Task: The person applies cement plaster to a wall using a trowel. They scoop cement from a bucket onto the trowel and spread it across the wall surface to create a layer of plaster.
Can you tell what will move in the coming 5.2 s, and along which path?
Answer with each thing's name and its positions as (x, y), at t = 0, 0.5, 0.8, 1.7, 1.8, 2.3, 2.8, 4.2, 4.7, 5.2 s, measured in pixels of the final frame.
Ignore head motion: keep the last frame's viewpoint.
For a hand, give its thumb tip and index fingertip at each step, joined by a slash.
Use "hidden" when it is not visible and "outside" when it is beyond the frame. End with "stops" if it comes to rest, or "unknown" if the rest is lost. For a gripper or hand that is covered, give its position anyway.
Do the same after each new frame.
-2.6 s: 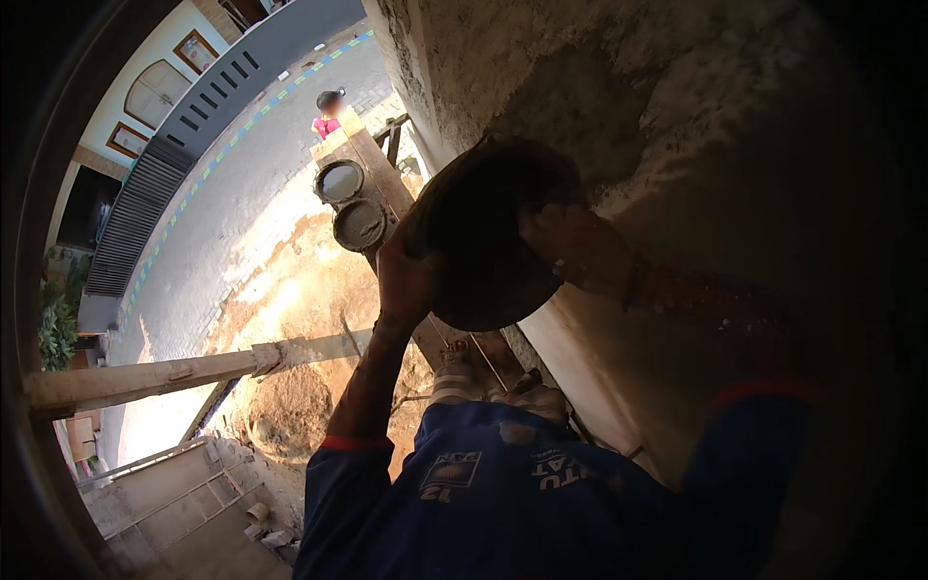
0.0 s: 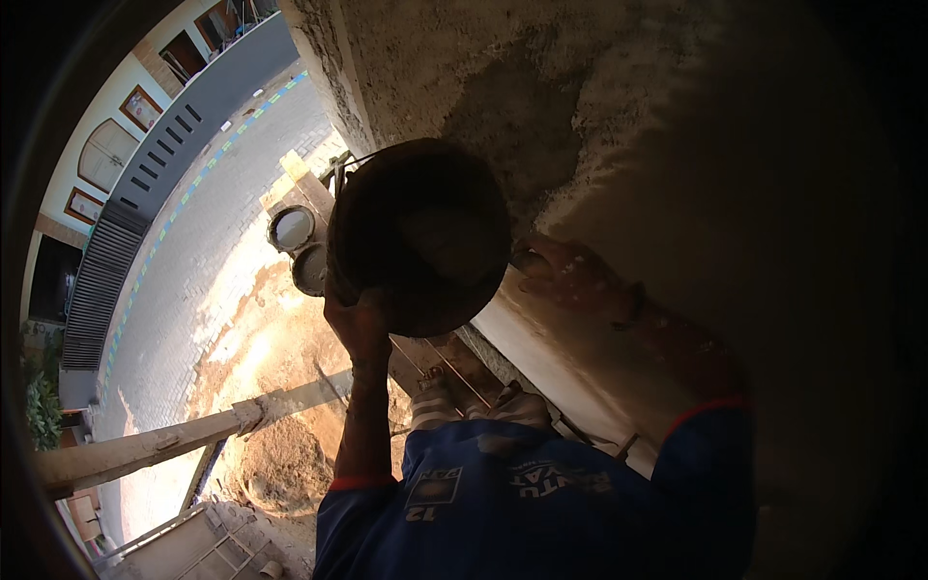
dark cement bucket: (419, 238) (360, 289) (399, 295) (435, 228) (423, 222) (425, 229) (423, 223) (420, 212) (432, 212) (422, 221)
metal plastering trowel: (457, 244) (480, 232) (668, 101) hidden hidden hidden hidden (428, 240) (423, 233) (417, 227)
left hand: (376, 287)/(345, 251) (331, 337)/(305, 314) (358, 349)/(331, 323) (401, 296)/(373, 271) (383, 286)/(357, 256) (373, 276)/(348, 235) (381, 273)/(353, 235) (386, 266)/(358, 224) (385, 265)/(356, 221) (376, 268)/(344, 239)
right hand: (525, 285)/(515, 254) (591, 233)/(578, 209) (698, 157)/(701, 122) (425, 285)/(422, 259) (438, 289)/(423, 262) (502, 265)/(490, 247) (518, 293)/(501, 267) (485, 284)/(472, 266) (506, 250)/(486, 230) (473, 287)/(465, 267)

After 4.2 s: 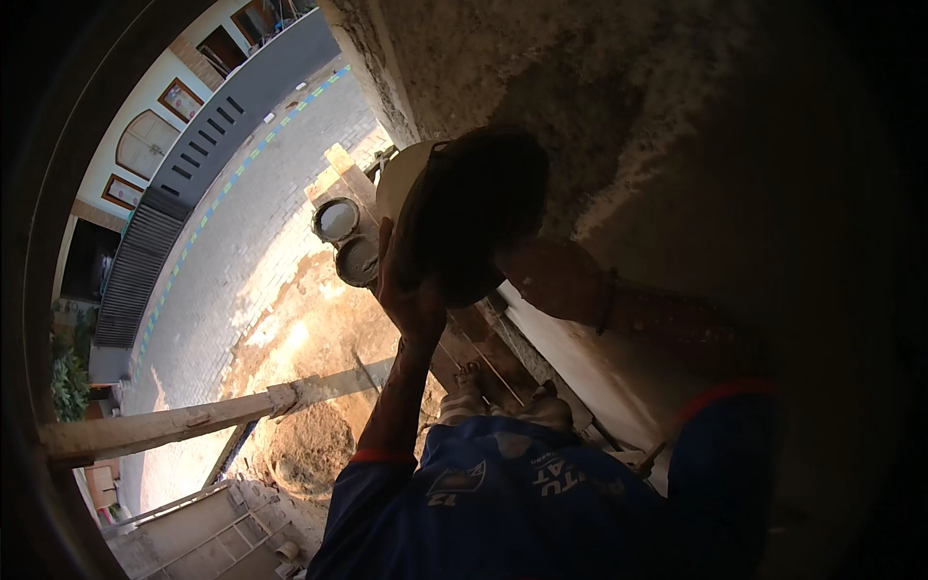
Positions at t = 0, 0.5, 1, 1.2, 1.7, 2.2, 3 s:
dark cement bucket: (464, 213) (475, 214) (466, 221) (424, 230) (366, 282) (417, 261) (435, 217)
metal plastering trowel: (471, 239) (466, 233) (461, 227) (459, 224) (442, 200) (551, 194) hidden
left hand: (430, 262)/(404, 223) (429, 262)/(404, 220) (421, 264)/(391, 235) (385, 279)/(359, 259) (348, 325)/(326, 310) (387, 311)/(362, 289) (401, 280)/(380, 262)
right hand: (523, 283)/(512, 266) (545, 252)/(526, 231) (512, 286)/(505, 267) (525, 271)/(526, 245) (563, 204)/(543, 167) (610, 239)/(612, 213) (420, 269)/(421, 258)

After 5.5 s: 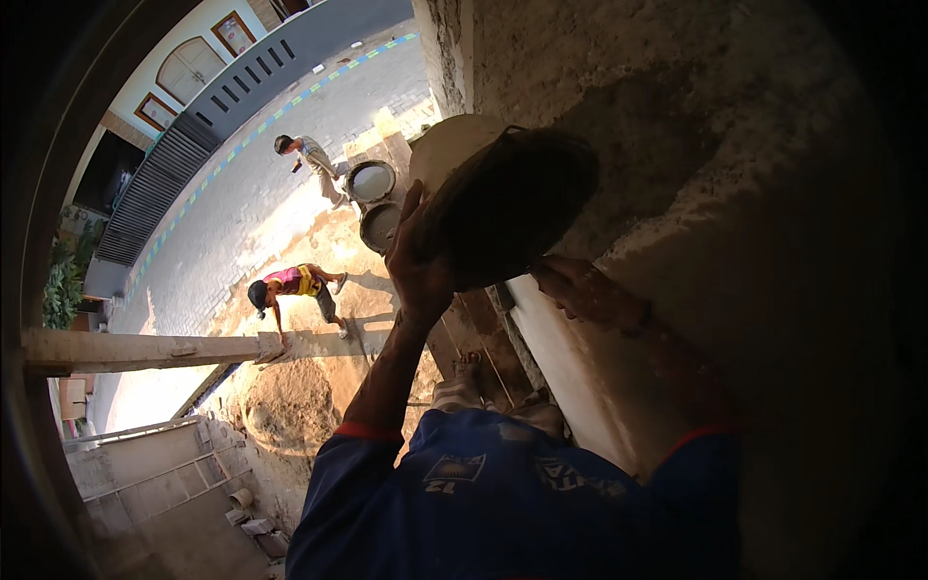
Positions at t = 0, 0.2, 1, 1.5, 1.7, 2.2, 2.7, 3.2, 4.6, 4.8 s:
dark cement bucket: (500, 200) (488, 208) (390, 272) (435, 233) (436, 225) (419, 244) (383, 330) (374, 404) (421, 504) (412, 513)
metal plastering trowel: (525, 265) (511, 275) (589, 164) (560, 222) (541, 223) (461, 277) (643, 120) (583, 305) (560, 337) (568, 340)
left hand: (446, 240)/(429, 196) (436, 239)/(419, 197) (357, 311)/(339, 293) (395, 269)/(376, 245) (398, 258)/(379, 234) (396, 275)/(383, 265) (364, 361)/(361, 360) (373, 433)/(372, 434) (413, 542)/(416, 539) (415, 524)/(417, 522)
right hand: (557, 290)/(534, 272) (521, 288)/(508, 281) (622, 206)/(613, 186) (657, 224)/(618, 223) (607, 246)/(590, 229) (524, 310)/(517, 282) (660, 183)/(662, 162) (607, 326)/(612, 310) (587, 343)/(586, 334) (598, 344)/(598, 337)

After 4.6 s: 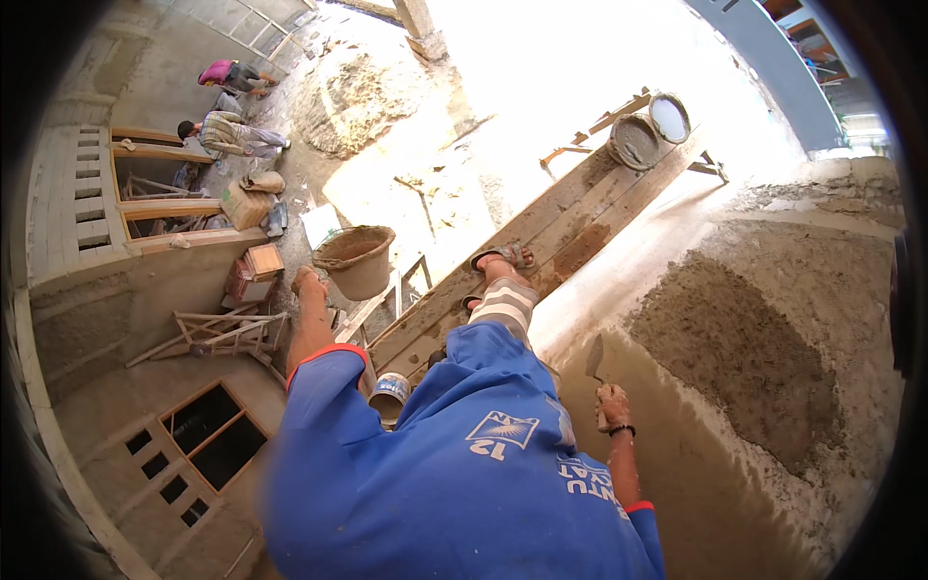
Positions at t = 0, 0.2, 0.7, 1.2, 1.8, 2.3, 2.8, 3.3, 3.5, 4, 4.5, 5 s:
dark cement bucket: (357, 261) (343, 256) (418, 169) stops
metal plastering trowel: (596, 360) (593, 368) hidden hidden (605, 312) (559, 417) (585, 373) (583, 376) (583, 370) (651, 333) (661, 332) (664, 330)
left hand: (307, 269)/(311, 271) (332, 263)/(335, 264) (498, 253)/(498, 238) (449, 260)/(449, 257) (417, 284)/(415, 274) (414, 255)/(413, 251) (457, 201)/(455, 193) (450, 207)/(446, 204) (461, 196)/(457, 192) (519, 178)/(512, 171) (533, 182)/(523, 178) (555, 172)/(547, 167)
right hand: (598, 390)/(603, 386) (596, 401)/(600, 398) (564, 432)/(562, 430) (550, 427)/(554, 423) (610, 354)/(620, 348) (544, 435)/(543, 435) (565, 397)/(572, 396) (561, 400)/(561, 401) (568, 393)/(565, 394) (640, 355)/(644, 354) (654, 352)/(657, 353) (658, 346)/(660, 348)

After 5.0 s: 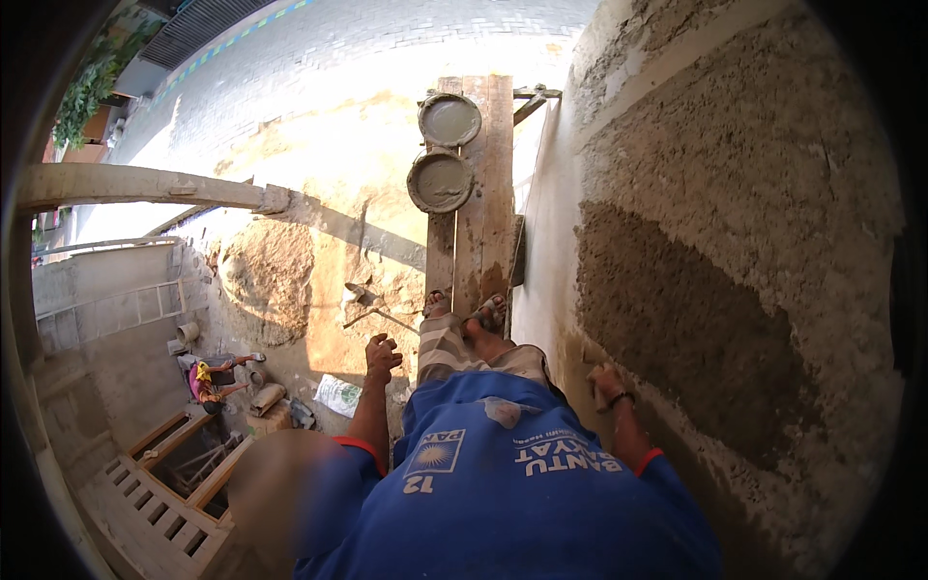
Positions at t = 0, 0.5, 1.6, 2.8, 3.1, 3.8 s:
metal plastering trowel: (586, 354) (579, 350) (510, 233) (509, 266) (540, 344) (522, 194)
cement bucket with wire handle: (439, 183) (439, 183) (446, 182) (453, 177) (469, 187) (489, 195)
left hand: (390, 342)/(386, 335) (395, 320)/(391, 315) (432, 159)/(424, 144) (452, 189)/(441, 191) (467, 184)/(459, 191) (461, 199)/(462, 199)
right hand: (588, 376)/(593, 371) (579, 381)/(585, 376) (507, 261)/(512, 256) (507, 296)/(514, 289) (530, 366)/(536, 361) (531, 216)/(535, 215)

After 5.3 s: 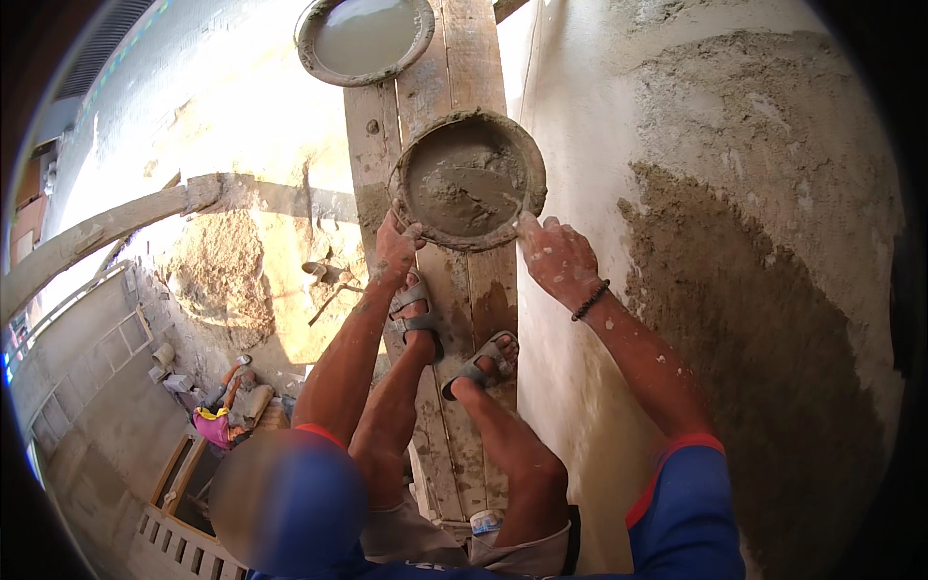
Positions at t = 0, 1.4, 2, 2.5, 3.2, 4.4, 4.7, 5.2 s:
metal plastering trowel: (510, 203) (496, 210) (484, 186) (496, 173) (483, 163) (502, 213) (517, 219) (524, 209)
left hand: (420, 227)/(400, 202) (428, 202)/(411, 162) (426, 206)/(407, 165) (428, 205)/(401, 166) (422, 206)/(402, 167) (434, 215)/(413, 165) stops
right hand: (535, 240)/(537, 228) (541, 258)/(539, 240) (525, 237)/(524, 222) (515, 208)/(514, 206) (490, 214)/(495, 210) (506, 232)/(514, 217) (521, 240)/(532, 222) (525, 224)/(537, 207)

